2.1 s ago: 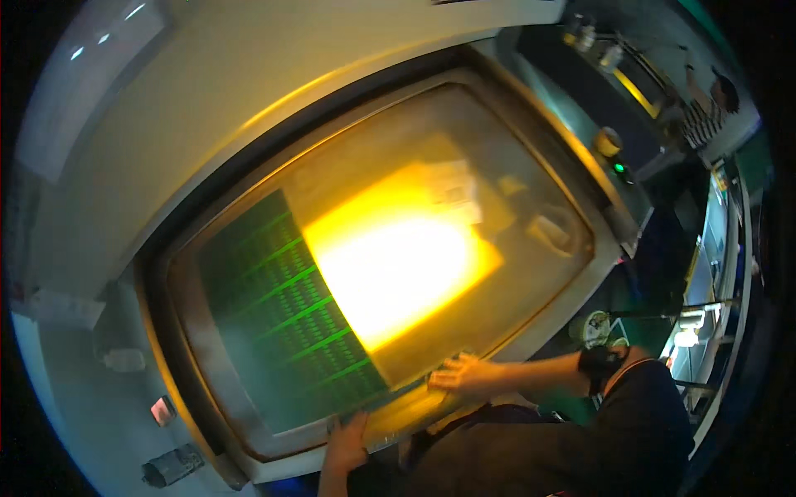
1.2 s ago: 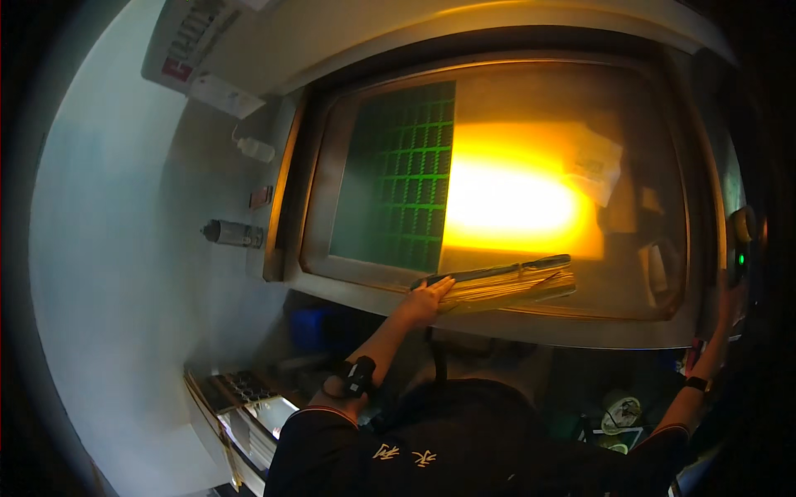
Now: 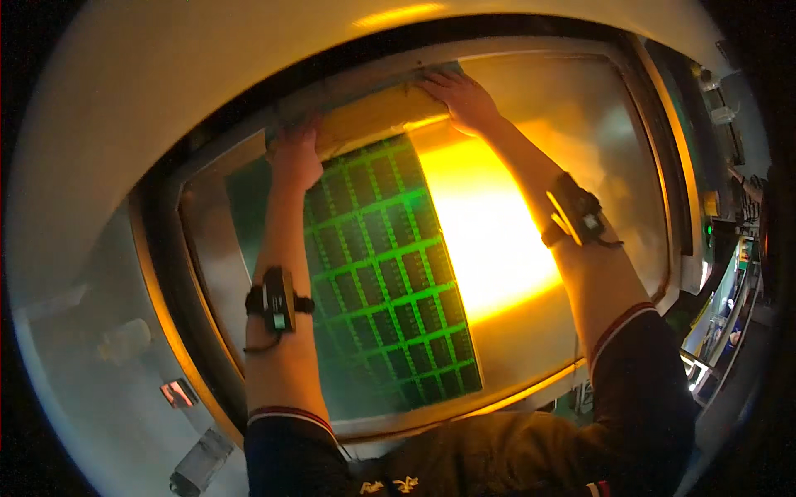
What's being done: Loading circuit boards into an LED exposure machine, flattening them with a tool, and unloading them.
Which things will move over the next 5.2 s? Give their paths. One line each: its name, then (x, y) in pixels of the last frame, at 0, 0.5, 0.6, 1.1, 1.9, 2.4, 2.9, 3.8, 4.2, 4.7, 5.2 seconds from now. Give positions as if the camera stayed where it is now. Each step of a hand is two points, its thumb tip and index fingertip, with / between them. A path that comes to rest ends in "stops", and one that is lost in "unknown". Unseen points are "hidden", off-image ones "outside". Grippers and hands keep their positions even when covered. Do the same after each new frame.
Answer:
yellow squeegee: (367, 114) (456, 381) (460, 360) (477, 366) (443, 363) stops
green circuit board with grid pattern: hidden hidden hidden hidden (329, 257) (329, 257) (329, 257) (329, 257) (381, 339) outside outside
metal-framed transparent lid with black handle: hidden hidden hidden (346, 130) (482, 248) (561, 423) outside (142, 455) stops
left hand: (308, 150)/(317, 113) (399, 405)/(412, 378) (403, 388)/(414, 351) (435, 389)/(449, 364) (467, 348)/(497, 329) (506, 433)/(531, 442) outside (367, 422)/(327, 406) (374, 436)/(335, 415) (323, 418)/(317, 400) (348, 402)/(341, 382)
right hand: (444, 104)/(419, 85) (521, 367)/(504, 353) (525, 346)/(507, 332) (590, 377)/(583, 372) (589, 399)/(585, 402) (587, 393)/(584, 397) (584, 383)/(580, 388) (532, 351)/(529, 334) (509, 351)/(512, 349) (517, 494)/(510, 488) outside

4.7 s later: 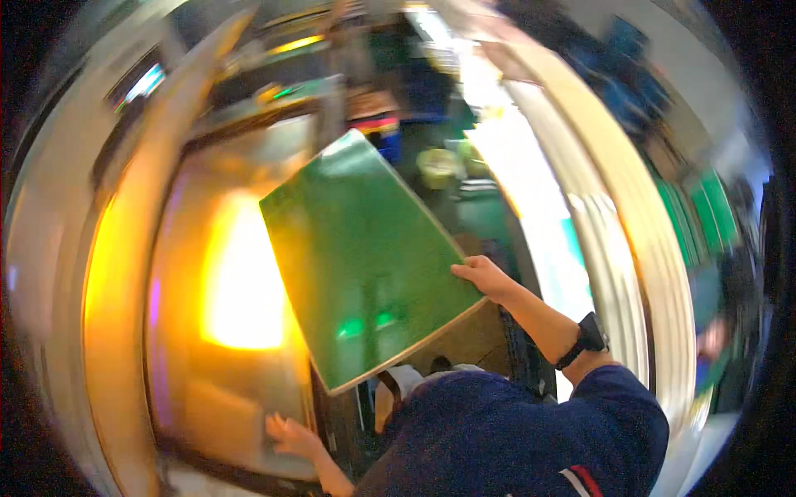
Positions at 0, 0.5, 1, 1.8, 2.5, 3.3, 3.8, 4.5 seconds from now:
green circuit board with grid pattern: (367, 261) (576, 273) (607, 284) hidden hidden hidden hidden hidden
left hand: (289, 420)/(276, 416) (286, 397)/(272, 394) (296, 403)/(279, 402) (334, 415)/(314, 412) stops
right hand: (452, 265)/(451, 273) (535, 331)/(529, 330) (512, 327)/(503, 326) (307, 290)/(312, 292) (288, 282)/(292, 285) stops

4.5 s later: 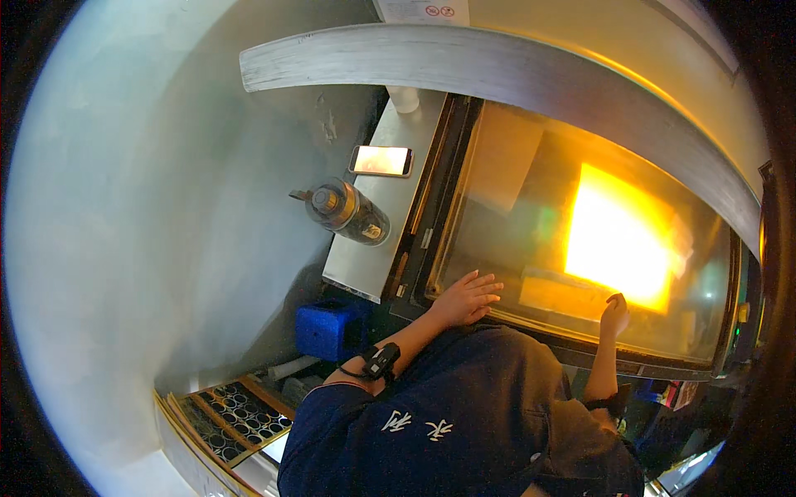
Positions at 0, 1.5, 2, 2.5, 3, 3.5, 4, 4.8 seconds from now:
green circuit board with striped pattern: hidden hidden outside outside outside (604, 486) (594, 259) (578, 257)
metal-framed transparent lid with black handle: (547, 77) (547, 77) (547, 77) (547, 77) (547, 77) (547, 77) (547, 77) (708, 271)
right hand: (615, 299)/(610, 301) (615, 335)/(609, 339) outside outside outside outside (622, 329)/(613, 328) unknown

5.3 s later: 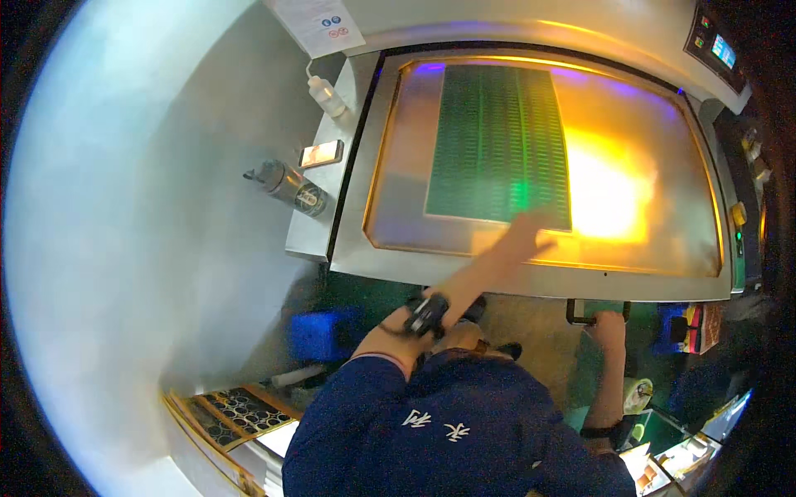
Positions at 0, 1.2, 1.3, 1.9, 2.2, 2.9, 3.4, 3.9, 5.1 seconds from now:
yellow squeegee: hidden hidden hidden (600, 379) (665, 397) (494, 251) (481, 84) (481, 102) (531, 103)
metal-framed transparent lid with black handle: (541, 168) (541, 214) stops
left hand: (548, 245)/(548, 222) (494, 207)/(483, 183) (496, 206)/(483, 182) (491, 203)/(477, 179) (506, 201)/(490, 178) (434, 247)/(455, 223) (432, 92)/(447, 82) (433, 97)/(447, 81) (484, 100)/(498, 90)
right hand: (586, 328)/(597, 322) (552, 302)/(554, 295) (547, 297)/(549, 290) (582, 426)/(580, 424) (630, 447)/(633, 443) (552, 260)/(541, 235) (532, 90)/(513, 75) (531, 104)/(512, 86) (579, 111)/(557, 92)

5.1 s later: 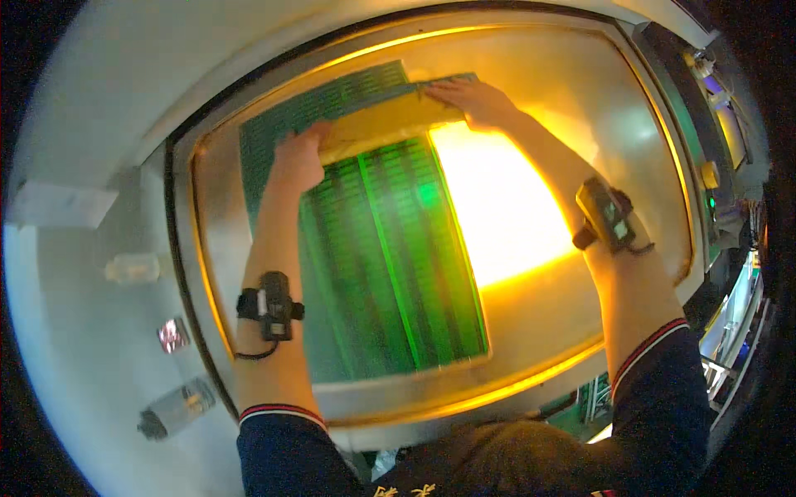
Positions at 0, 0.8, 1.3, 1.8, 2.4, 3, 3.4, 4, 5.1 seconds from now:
yellow squeegee: (383, 121) (470, 302) (502, 364) (500, 368) (305, 204) (374, 92) (459, 334) (493, 297) hidden
left hand: (306, 160)/(323, 129) (391, 351)/(396, 313) (430, 422)/(450, 378) (425, 425)/(440, 382) (257, 246)/(256, 205) (310, 133)/(322, 94) (379, 349)/(391, 307) (439, 427)/(417, 406) (350, 442)/(345, 422)
right hand: (467, 108)/(423, 89) (534, 293)/(505, 274) (676, 217)/(678, 202) (644, 212)/(640, 191) (381, 185)/(358, 166) (443, 82)/(419, 62) (530, 303)/(502, 291) (559, 280)/(540, 273) (510, 351)/(528, 333)

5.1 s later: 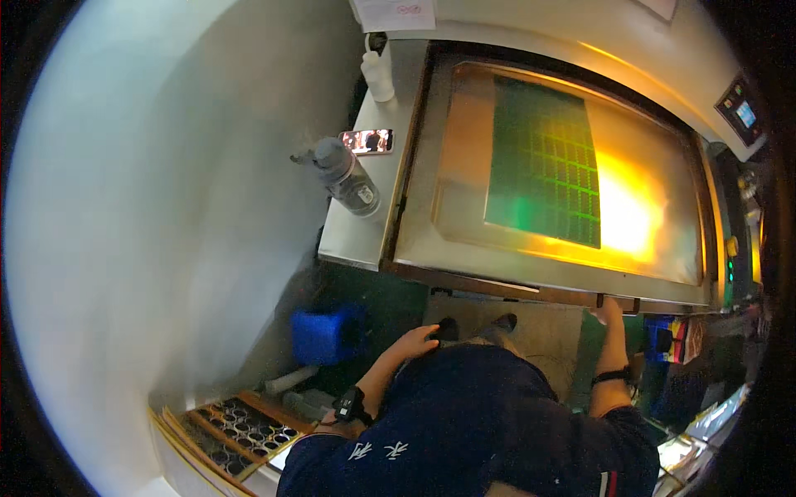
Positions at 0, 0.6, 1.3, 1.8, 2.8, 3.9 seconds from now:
green circuit board with grid pattern: (545, 162) (545, 162) (564, 269) (558, 200) (579, 244) outside
metal-framed transparent lid with black handle: (572, 176) (614, 160) (708, 160) (733, 178) (696, 185) (696, 185)
left hand: (440, 342)/(439, 324) (513, 207)/(488, 169) (476, 58)/(464, 65) (509, 52)/(496, 45) (468, 279)/(476, 240) (473, 329)/(487, 303)
right hand: (593, 309)/(607, 302) (636, 300)/(642, 288) (606, 253)/(624, 248) (590, 253)/(604, 255) (565, 305)/(562, 311) (529, 496)/(535, 486)

